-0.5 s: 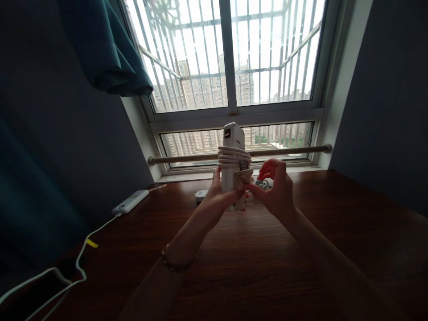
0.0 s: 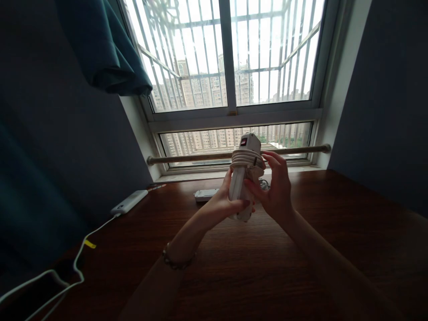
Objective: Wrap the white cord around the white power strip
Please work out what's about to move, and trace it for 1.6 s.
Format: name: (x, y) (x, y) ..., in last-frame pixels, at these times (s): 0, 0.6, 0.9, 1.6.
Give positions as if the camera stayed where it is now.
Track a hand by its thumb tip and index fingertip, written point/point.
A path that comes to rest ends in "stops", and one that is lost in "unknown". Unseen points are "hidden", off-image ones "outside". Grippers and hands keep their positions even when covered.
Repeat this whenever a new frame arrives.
white power strip with wrapped cord: (245, 177) (248, 181) (247, 177) (229, 174)
left hand: (254, 202)/(240, 166) (258, 203)/(251, 174) (246, 190)/(254, 183) (236, 185)/(247, 179)
right hand: (247, 181)/(262, 158) (250, 183)/(262, 160) (247, 187)/(265, 153) (236, 187)/(235, 193)

